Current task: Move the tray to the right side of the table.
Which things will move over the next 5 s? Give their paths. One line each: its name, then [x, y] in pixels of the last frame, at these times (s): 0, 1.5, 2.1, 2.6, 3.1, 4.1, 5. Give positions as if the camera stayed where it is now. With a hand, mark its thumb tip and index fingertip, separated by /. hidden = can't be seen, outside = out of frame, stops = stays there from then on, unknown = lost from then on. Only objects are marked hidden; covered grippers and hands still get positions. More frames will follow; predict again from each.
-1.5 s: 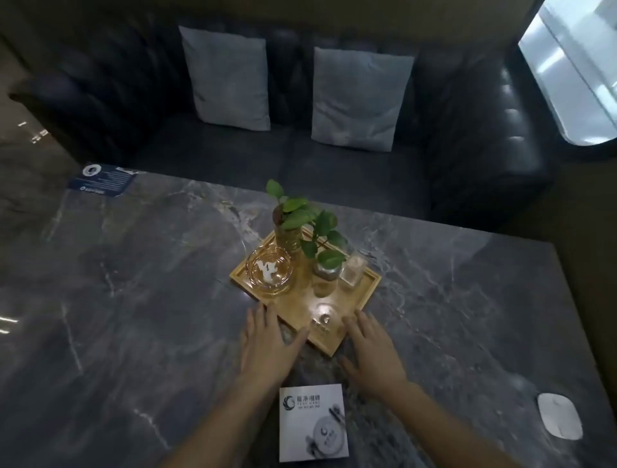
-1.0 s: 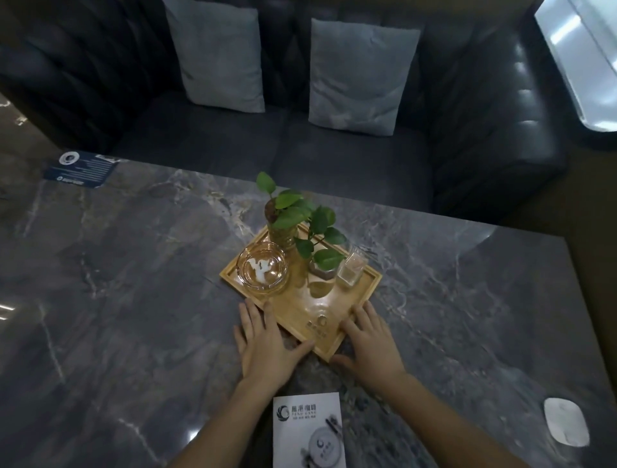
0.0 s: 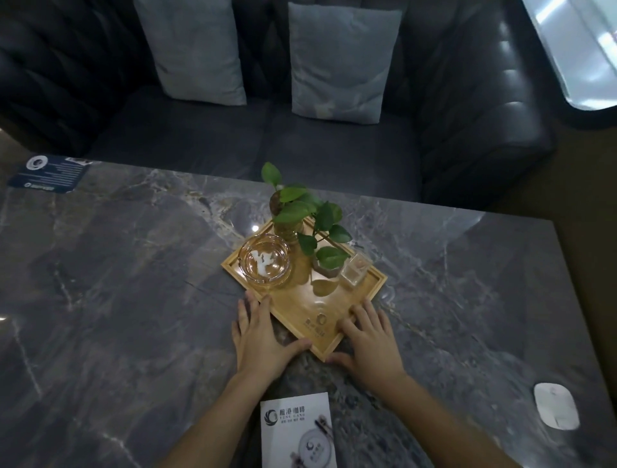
wooden tray with plants and glassware: [304, 282] [366, 283] [365, 282] [366, 283] [374, 283] [482, 299] [511, 302]
left hand: [313, 337]/[265, 291] [324, 326]/[322, 262] [341, 349]/[318, 295] [340, 350]/[323, 305] [346, 352]/[328, 310] [449, 365]/[426, 319] [479, 368]/[455, 322]
right hand: [325, 357]/[338, 327] [354, 356]/[347, 346] [395, 373]/[408, 349] [396, 348]/[416, 319] [404, 347]/[426, 322] [505, 368]/[520, 350] [537, 370]/[549, 351]

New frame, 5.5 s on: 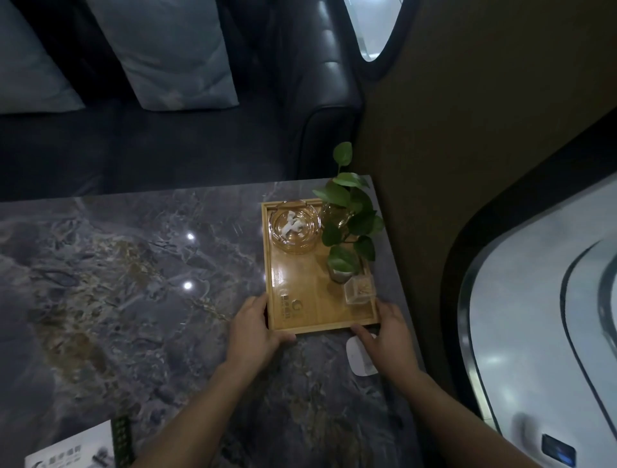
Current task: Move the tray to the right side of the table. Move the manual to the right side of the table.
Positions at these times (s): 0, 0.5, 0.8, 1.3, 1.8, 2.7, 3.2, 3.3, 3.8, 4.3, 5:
wooden tray with plants and glassware: [317, 264] [331, 262] [338, 262] [349, 260] [352, 259] stops
white square manual with logo: [73, 456] [73, 456] [73, 456] [73, 456] [73, 456] [73, 456] [73, 456] [73, 456] [73, 456] [73, 456] outside
left hand: [301, 336]/[281, 298] [312, 334]/[291, 296] [319, 330]/[298, 291] [330, 329]/[310, 288] [336, 329]/[316, 291] [333, 336]/[322, 298] [335, 333]/[322, 295] [332, 330]/[322, 299] [270, 411]/[255, 365] outside/[131, 434] outside/[21, 444]
right hand: [355, 323]/[367, 303] [367, 322]/[381, 301] [373, 323]/[388, 302] [368, 343]/[373, 320] [334, 330]/[338, 327] [345, 328]/[347, 329] [346, 329]/[348, 332] [347, 329]/[347, 334] [299, 396]/[306, 344] outside/[206, 403] outside/[77, 426]

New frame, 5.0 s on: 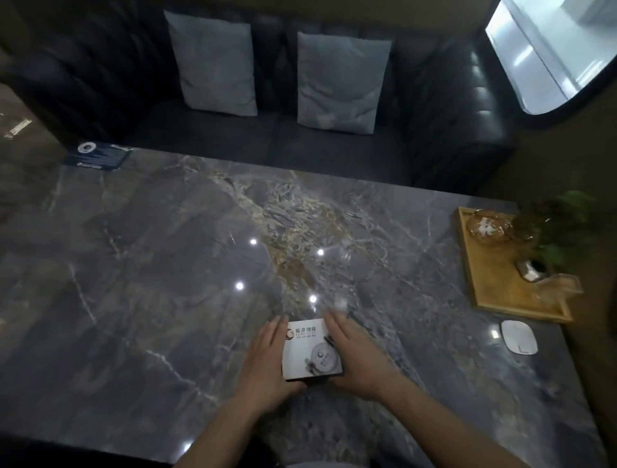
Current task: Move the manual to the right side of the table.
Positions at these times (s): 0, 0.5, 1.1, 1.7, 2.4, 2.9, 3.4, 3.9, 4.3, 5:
white square manual with logo: [311, 349] [310, 349] [312, 343] [326, 326] [372, 327] [425, 349] [462, 357] [486, 363] [502, 372] [529, 379]
left hand: [313, 381]/[283, 312] [313, 376]/[284, 311] [311, 373]/[289, 308] [326, 352]/[305, 310] [375, 348]/[356, 320] [441, 359]/[416, 332] [469, 364]/[457, 343] [500, 374]/[500, 358] [514, 376]/[529, 371] [539, 377]/[555, 377]
right hand: [318, 373]/[327, 309] [310, 366]/[324, 306] [307, 364]/[321, 310] [329, 354]/[348, 295] [392, 356]/[415, 313] [482, 361]/[476, 353] [525, 380]/[519, 375] [546, 389]/[543, 383] [574, 397]/[567, 394] [580, 417]/[576, 380]

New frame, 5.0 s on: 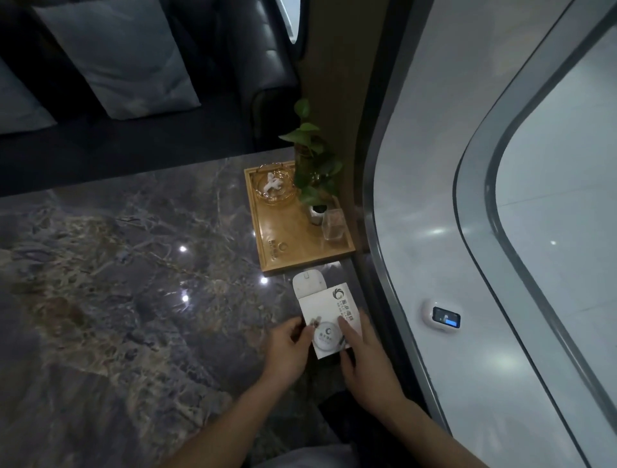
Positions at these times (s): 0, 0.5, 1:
white square manual with logo: [332, 319] [345, 314] [350, 310]
left hand: [312, 324]/[319, 320] [329, 316]/[332, 313] [333, 313]/[335, 314]

